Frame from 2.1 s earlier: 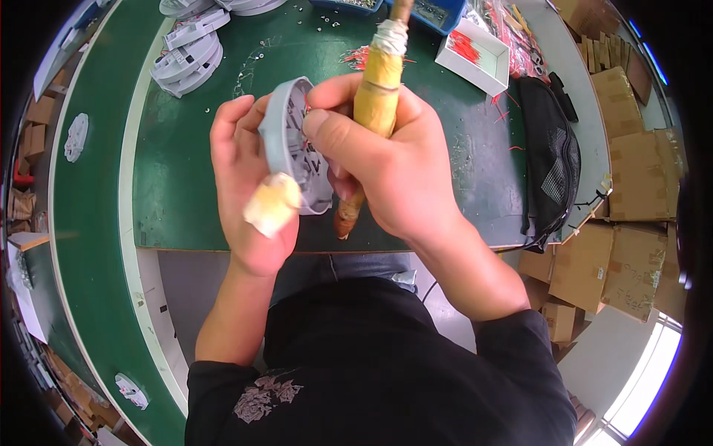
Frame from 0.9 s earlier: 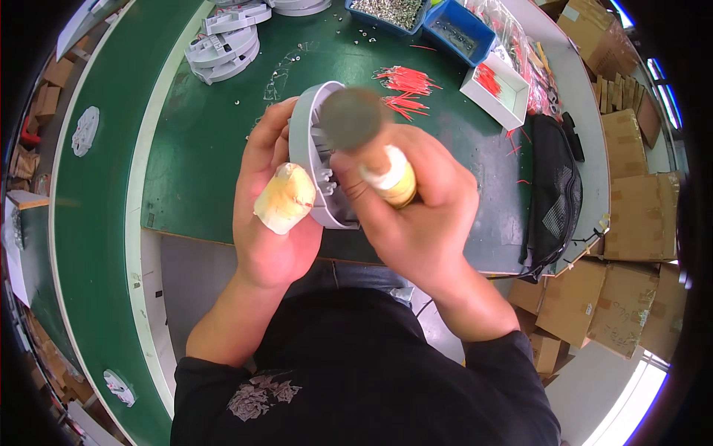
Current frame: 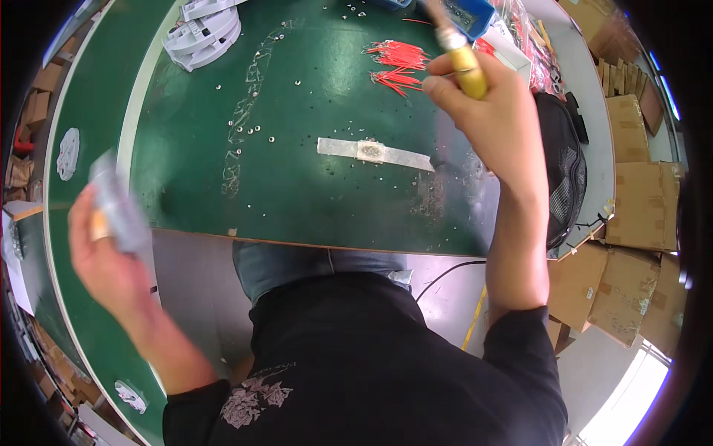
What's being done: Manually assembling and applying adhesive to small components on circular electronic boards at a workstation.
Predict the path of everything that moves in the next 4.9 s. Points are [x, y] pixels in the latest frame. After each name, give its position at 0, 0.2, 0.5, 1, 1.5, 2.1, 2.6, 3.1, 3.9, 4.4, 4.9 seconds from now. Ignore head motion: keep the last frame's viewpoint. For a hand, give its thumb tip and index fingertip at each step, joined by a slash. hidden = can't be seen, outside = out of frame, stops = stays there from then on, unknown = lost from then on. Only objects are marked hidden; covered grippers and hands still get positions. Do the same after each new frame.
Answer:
yellow tape-wrapped hand tool: [471, 76] [418, 73] [413, 78] [439, 64] [452, 83] [431, 113] [421, 113] [426, 101] [417, 163] [483, 39] [431, 25]
round grey plastic housing: [119, 203] [69, 268] [98, 351] stops
round grey plastic housing: [68, 154] [68, 154] [68, 154] [46, 179] [237, 106] [338, 131] [334, 133] [347, 132] [330, 148] [361, 136] [353, 144]
short red wire: hidden hidden hidden hidden hidden [364, 109] [367, 116] [373, 123] [357, 128] [361, 117] [350, 122]
left hand: [104, 219]/[94, 188] [62, 265]/[57, 248] [74, 187]/[50, 177] [38, 187]/[39, 177] [206, 116]/[187, 61] [332, 137]/[327, 70] [332, 138]/[329, 77] [353, 137]/[358, 89] [316, 120]/[305, 87] [377, 194]/[390, 177] [302, 136]/[300, 116]
right hand: [427, 86]/[439, 80] [403, 86]/[417, 79] [402, 86]/[416, 82] [411, 77]/[414, 73] [417, 98]/[415, 95] [391, 129]/[388, 117] [396, 127]/[397, 117] [399, 118]/[402, 100] [405, 147]/[397, 118] outside outside

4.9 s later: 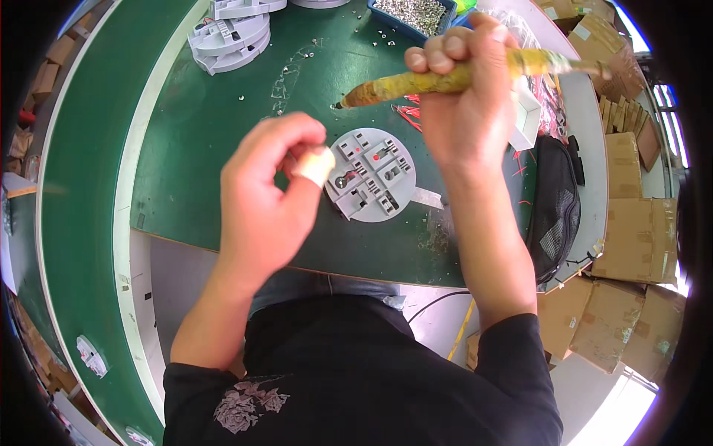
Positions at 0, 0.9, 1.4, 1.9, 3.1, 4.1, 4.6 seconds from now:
yellow tape-wrapped hand tool: [468, 76] [534, 178] [538, 179] [501, 165] [557, 191] [458, 171] [430, 196]
round grey plastic housing: [369, 175] [369, 175] [379, 181] [378, 181] [385, 182] [355, 175] [342, 174]
short red wire: [377, 157] hidden hidden hidden hidden [369, 144] [345, 170]
left hand: [328, 164]/[329, 143] [369, 174]/[367, 142] [390, 227]/[402, 141] [397, 228]/[398, 145] [400, 225]/[401, 147] [350, 221]/[342, 107] [306, 214]/[314, 106]
right hand: [501, 32]/[472, 16] [611, 173]/[606, 142] [581, 161]/[558, 119] [439, 151]/[436, 121] [576, 150]/[539, 92] [393, 156]/[395, 139] [374, 190]/[371, 171]

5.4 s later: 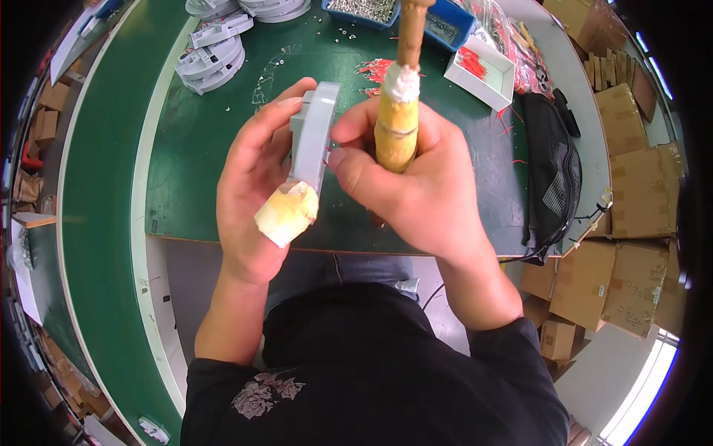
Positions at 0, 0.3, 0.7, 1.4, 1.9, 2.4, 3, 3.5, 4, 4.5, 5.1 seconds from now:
yellow tape-wrapped hand tool: [397, 132] [404, 123] [373, 187] [373, 154] [339, 159] [389, 132] [421, 102] [431, 104] [451, 100] [488, 85] [441, 156]
round grey plastic housing: [313, 145] [323, 148] [314, 127] [307, 191] [296, 199] [269, 188] [137, 226] [90, 245] stops
round grey plastic housing: hidden hidden hidden hidden hidden hidden hidden outside outside [285, 34] [345, 155]
short red wire: [328, 161] hidden hidden hidden hidden [263, 176] hidden hidden hidden hidden hidden
short red wire: hidden hidden hidden hidden hidden hidden hidden hidden hidden [416, 88] [369, 126]
left hand: [303, 189]/[292, 92] [310, 175]/[300, 90] [285, 177]/[287, 90] [280, 188]/[293, 131] [265, 191]/[265, 149] [238, 176]/[235, 133] [100, 167]/[90, 154] outside outside [269, 56]/[275, 4] [339, 152]/[332, 93]
right hand: [340, 152]/[343, 133] [335, 144]/[345, 125] [325, 157]/[330, 128] [319, 181]/[322, 154] [304, 186]/[306, 159] [352, 153]/[356, 139] [418, 106]/[420, 93] [425, 110]/[430, 98] [439, 102]/[438, 93] [440, 72]/[443, 79] [381, 139]/[399, 129]

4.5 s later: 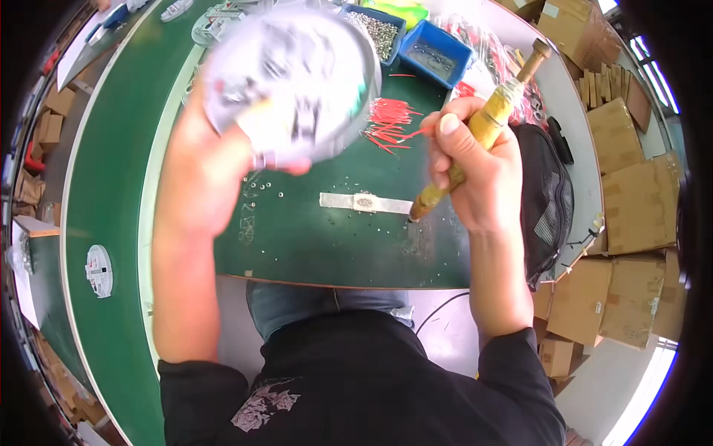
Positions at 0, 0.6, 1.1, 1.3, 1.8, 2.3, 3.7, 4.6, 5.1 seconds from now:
yellow tape-wrapped hand tool: [481, 132] [434, 203] [426, 192] [423, 180] [416, 200] [421, 175] [396, 59] [429, 76] [422, 83]
round grey plastic housing: [292, 85] [345, 199] [341, 184] [341, 171] [332, 173] [333, 171] [379, 155] [356, 122] [356, 122]
short red wire: [413, 135] [369, 172] [365, 170] [362, 165] [367, 171] [366, 161] [387, 139] [360, 109] hidden
left hand: [277, 111]/[283, 49] [340, 197]/[334, 139] [344, 187]/[336, 135] [346, 187]/[341, 129] [342, 174]/[321, 123] [339, 164]/[325, 123] [385, 201]/[393, 173] [332, 136]/[336, 120] [337, 151]/[321, 92]
right hand: [437, 119]/[439, 125] [379, 185]/[395, 178] [377, 176]/[391, 169] [378, 167]/[387, 161] [379, 178]/[390, 166] [379, 165]/[390, 152] [403, 7]/[389, 17] [491, 35]/[454, 17] [480, 36]/[441, 23]

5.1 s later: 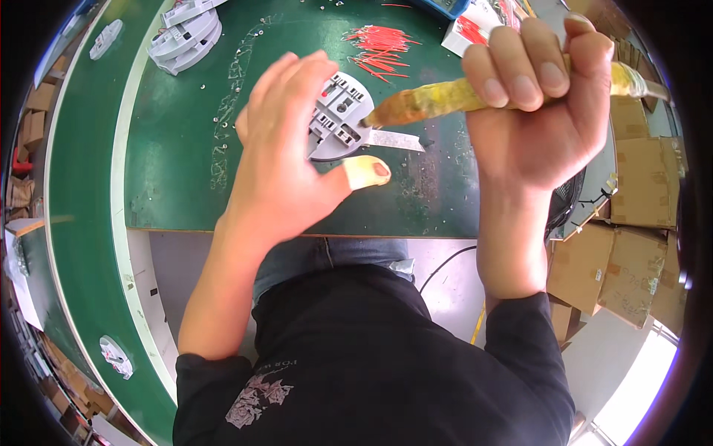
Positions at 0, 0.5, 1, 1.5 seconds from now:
yellow tape-wrapped hand tool: [518, 87] [488, 117] [498, 93] [567, 92]
round grey plastic housing: [326, 116] [323, 145] [370, 138] [359, 123]
left hand: [359, 147]/[327, 69] [346, 190]/[331, 96] [397, 187]/[384, 101] [387, 145]/[329, 58]
right hand: [600, 52]/[578, 28] [578, 88]/[525, 39] [431, 70]/[413, 64] [566, 35]/[533, 21]

